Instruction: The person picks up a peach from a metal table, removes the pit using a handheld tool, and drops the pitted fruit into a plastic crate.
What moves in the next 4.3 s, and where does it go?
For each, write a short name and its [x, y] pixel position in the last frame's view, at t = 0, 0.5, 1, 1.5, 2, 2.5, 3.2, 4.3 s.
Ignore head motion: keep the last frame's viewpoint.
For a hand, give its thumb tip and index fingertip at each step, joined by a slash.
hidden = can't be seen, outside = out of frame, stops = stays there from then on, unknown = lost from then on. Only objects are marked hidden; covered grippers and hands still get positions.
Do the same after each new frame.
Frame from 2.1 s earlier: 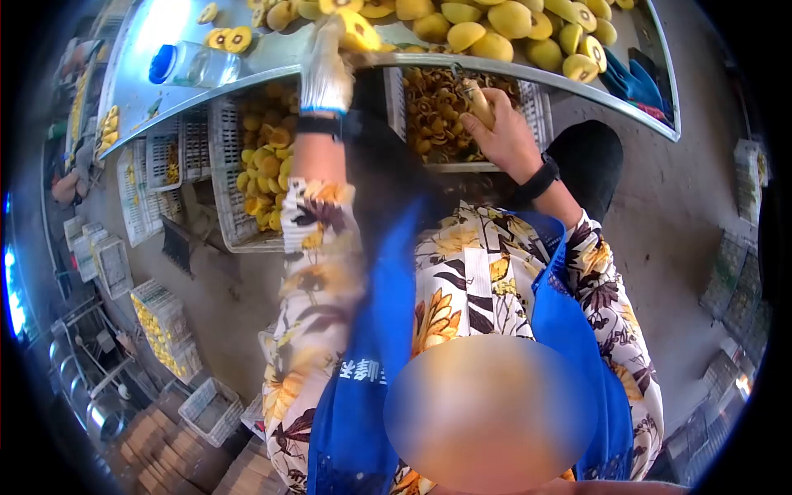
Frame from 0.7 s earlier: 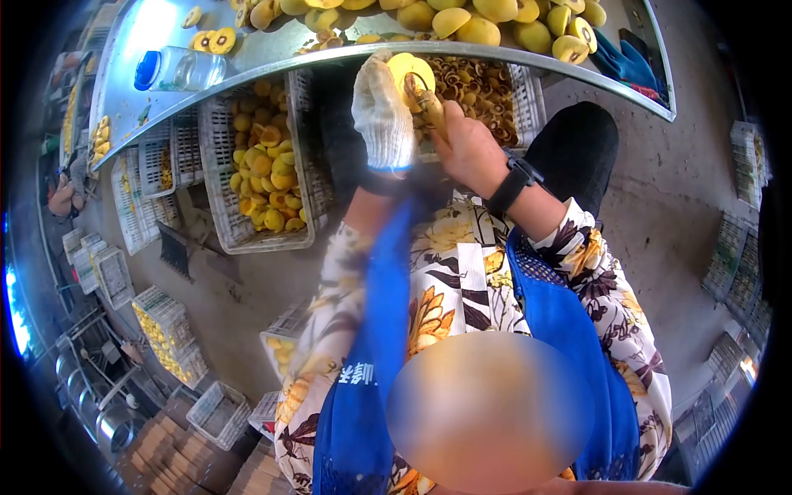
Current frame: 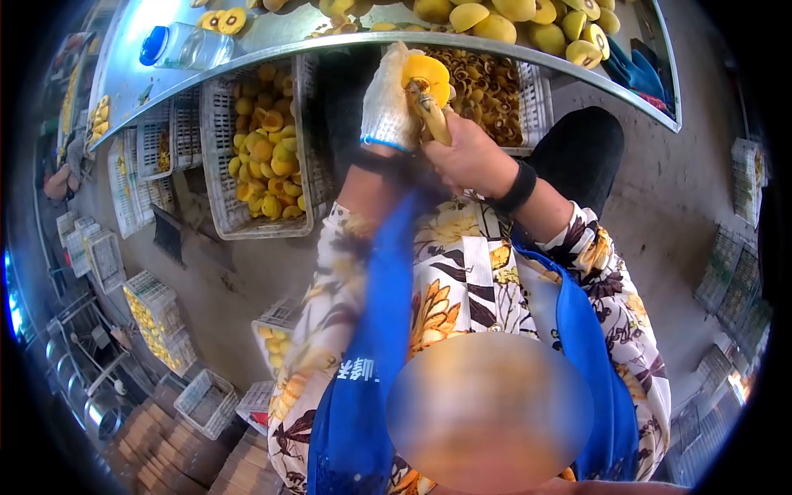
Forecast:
wooden-handled pitting tool: [431, 114] [438, 103] [450, 117] [455, 37] [443, 88] [443, 100] [435, 105] [428, 116]
yellow peach half: [426, 82] [366, 68] hidden hidden hidden hidden hidden hidden
yellow peach half: hidden hidden hidden [394, 41] [419, 69] [429, 77] [420, 82] [417, 92]
left hand: [393, 47]/[419, 55] [322, 55]/[353, 51] outside [380, 30]/[377, 21] [379, 54]/[401, 49] [401, 52]/[423, 55] [399, 57]/[410, 57] [397, 51]/[415, 60]
right hand: [431, 146]/[431, 139] [436, 147]/[426, 138] [450, 137]/[456, 130] [437, 61]/[451, 37] [438, 113]/[454, 95] [449, 128]/[458, 113] [432, 134]/[436, 132] [423, 140]/[424, 129]

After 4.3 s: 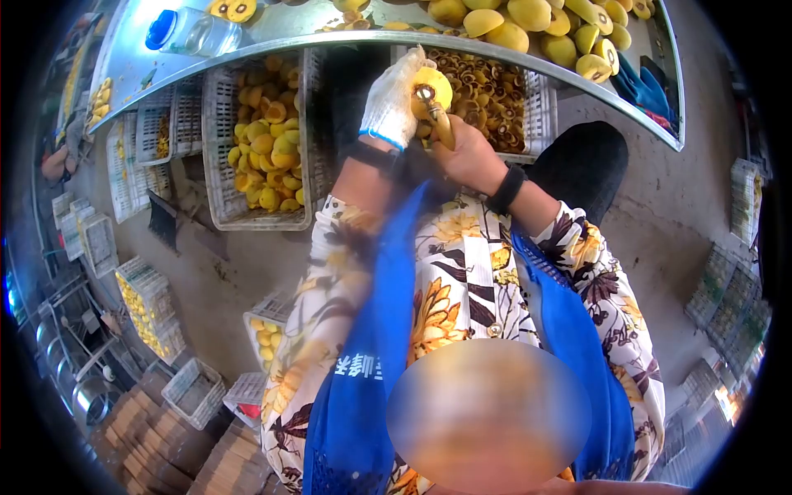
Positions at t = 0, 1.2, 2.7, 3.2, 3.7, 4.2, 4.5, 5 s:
wooden-handled pitting tool: [438, 118] [448, 120] [468, 87] [468, 90] [452, 111] [446, 127] [443, 120] [440, 127]
yellow peach half: [429, 93] [440, 90] [427, 117] [429, 99] [437, 87] [440, 103] [436, 96] [445, 103]
left hand: [414, 51]/[429, 61] [436, 60]/[442, 61] [372, 64]/[427, 74] [385, 68]/[420, 64] [402, 67]/[421, 62] [424, 64]/[443, 80] [406, 61]/[429, 73] [424, 67]/[442, 78]
right hand: [432, 140]/[432, 130] [442, 145]/[438, 136] [449, 103]/[454, 82] [447, 108]/[458, 89] [445, 134]/[464, 125] [445, 149]/[455, 137] [437, 144]/[438, 139] [435, 161]/[434, 153]

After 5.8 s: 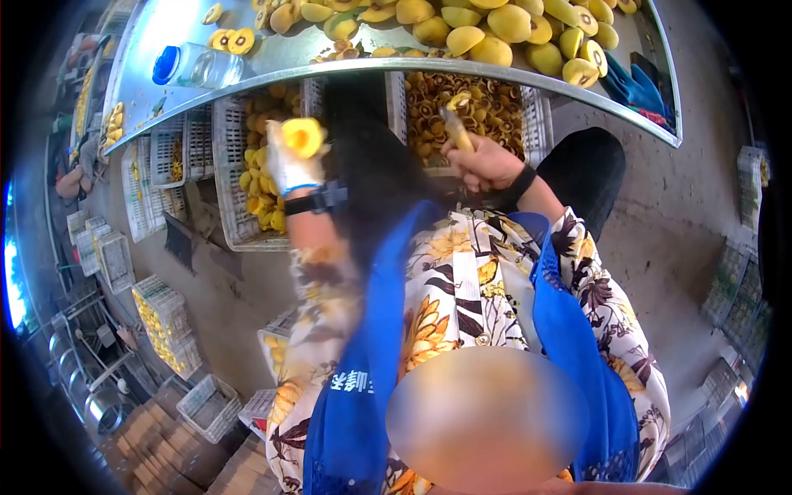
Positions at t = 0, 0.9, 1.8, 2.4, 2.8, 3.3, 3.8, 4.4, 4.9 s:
wooden-handled pitting tool: [457, 131] [497, 81] [444, 125] [439, 140] [437, 143] [456, 139] [488, 129] [465, 99] [452, 116]
yellow peach half: hidden [456, 70] [428, 101] [431, 113] [433, 114] hidden hidden hidden hidden
left hand: [279, 121]/[298, 122] [436, 64]/[443, 47] [387, 69]/[427, 76] [414, 75]/[434, 90] [408, 76]/[436, 89] [325, 54]/[303, 48] outside [403, 63]/[431, 54] [417, 71]/[428, 71]
right hand: [453, 156]/[450, 147] [468, 97]/[477, 75] [448, 152]/[458, 142] [432, 167]/[434, 163] [437, 183]/[431, 176] [456, 156]/[463, 145] [478, 141]/[487, 123] [459, 122]/[477, 115] [457, 144]/[468, 133]

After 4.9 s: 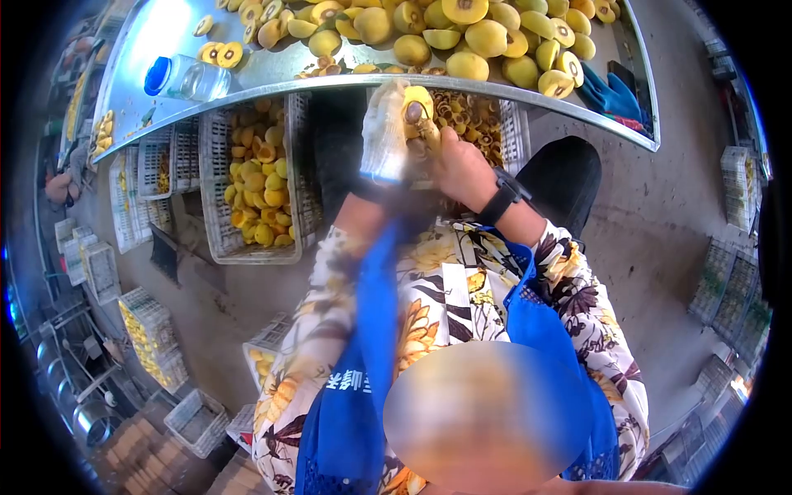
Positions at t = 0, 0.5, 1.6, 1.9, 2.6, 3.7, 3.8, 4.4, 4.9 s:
wooden-handled pitting tool: [428, 130] [434, 124] [421, 142] [418, 149] [417, 152] [442, 151] [431, 151] [455, 124] [437, 123]
yellow peach half: [416, 109] [419, 104] [420, 113] [417, 123] [421, 125] hidden hidden hidden hidden
yellow peach half: hidden hidden hidden hidden hidden hidden hidden [392, 62] [417, 100]
left hand: [394, 87]/[406, 87] [384, 89]/[420, 92] [398, 88]/[411, 90] [403, 86]/[419, 100] [406, 97]/[420, 104] [269, 118]/[253, 120] [332, 72]/[313, 66] [374, 42]/[389, 42] [395, 76]/[413, 75]
right hand: [433, 157]/[444, 147] [437, 149]/[447, 140] [415, 166]/[416, 167] [413, 174]/[411, 168] [408, 183]/[404, 171] [435, 166]/[445, 158] [430, 170]/[439, 161] [442, 146]/[455, 133] [429, 147]/[447, 139]

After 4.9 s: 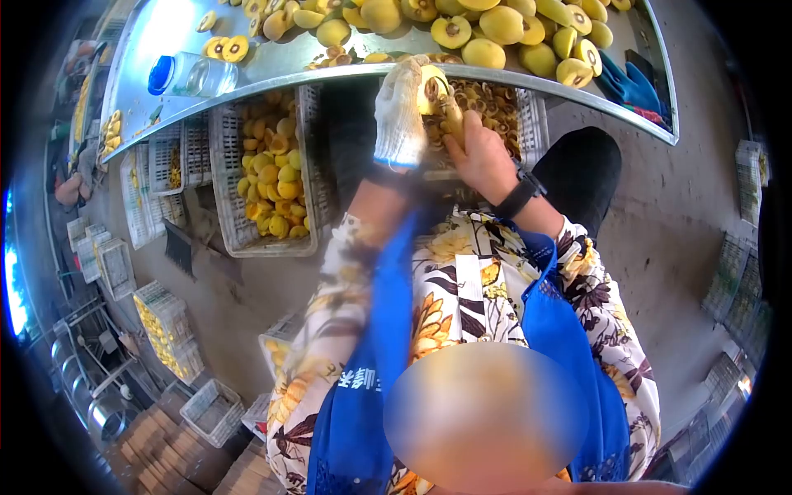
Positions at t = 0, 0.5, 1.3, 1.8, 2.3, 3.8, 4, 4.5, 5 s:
wooden-handled pitting tool: [452, 114] [433, 132] [429, 146] [430, 149] [455, 145] [465, 136] [460, 140] [464, 130] [453, 135]
yellow peach half: [431, 90] [416, 109] [423, 115] [427, 116] hidden hidden hidden hidden hidden
yellow peach half: hidden hidden hidden hidden hidden [443, 103] [439, 108] [444, 101] [425, 110]
left hand: [406, 66]/[426, 65] [401, 61]/[432, 87] [410, 82]/[426, 93] [403, 85]/[428, 96] [274, 116]/[258, 122] [393, 82]/[447, 77] [390, 83]/[441, 78] [402, 86]/[441, 75] [395, 74]/[446, 89]
right hand: [444, 139]/[462, 130] [435, 157]/[441, 148] [425, 178]/[428, 175] [427, 180]/[423, 176] [448, 170]/[452, 164] [463, 164]/[477, 151] [461, 170]/[474, 155] [462, 157]/[471, 147] [458, 154]/[468, 141]

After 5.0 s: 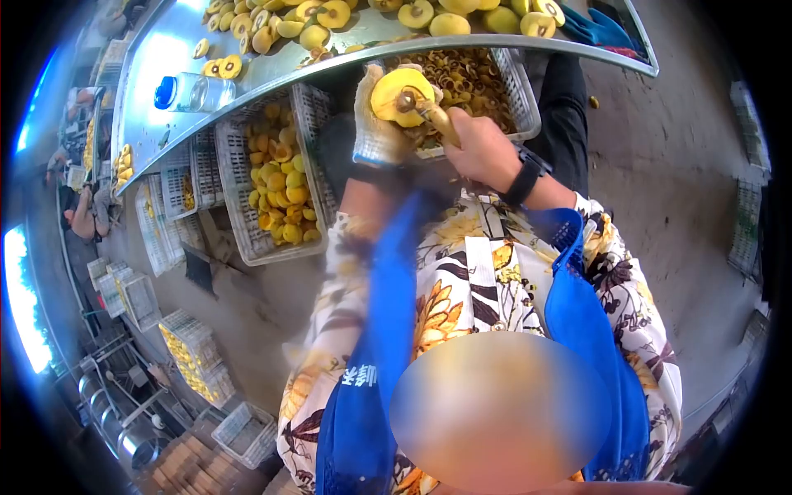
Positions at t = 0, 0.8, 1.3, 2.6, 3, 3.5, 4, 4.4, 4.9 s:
wooden-handled pitting tool: [437, 119] [434, 110] [448, 112] [439, 138] [434, 133] [430, 137] [418, 138] [419, 144] [422, 134]
yellow peach half: [403, 98] [412, 93] [433, 95] [431, 119] [425, 113] [421, 113] [419, 115] [419, 118] [411, 112]
left hand: [368, 68]/[421, 73] [367, 81]/[407, 73] [400, 79]/[421, 76] [415, 87]/[430, 91] [407, 84]/[414, 86] [394, 80]/[410, 82] [389, 85]/[412, 91] [391, 81]/[420, 93] [379, 94]/[413, 94]
right hand: [444, 136]/[453, 122] [432, 132]/[452, 125] [453, 136]/[465, 130] [446, 159]/[448, 154] [434, 158]/[434, 156] [427, 164]/[430, 165] [412, 167]/[415, 165] [418, 176]/[421, 171] [420, 159]/[422, 154]

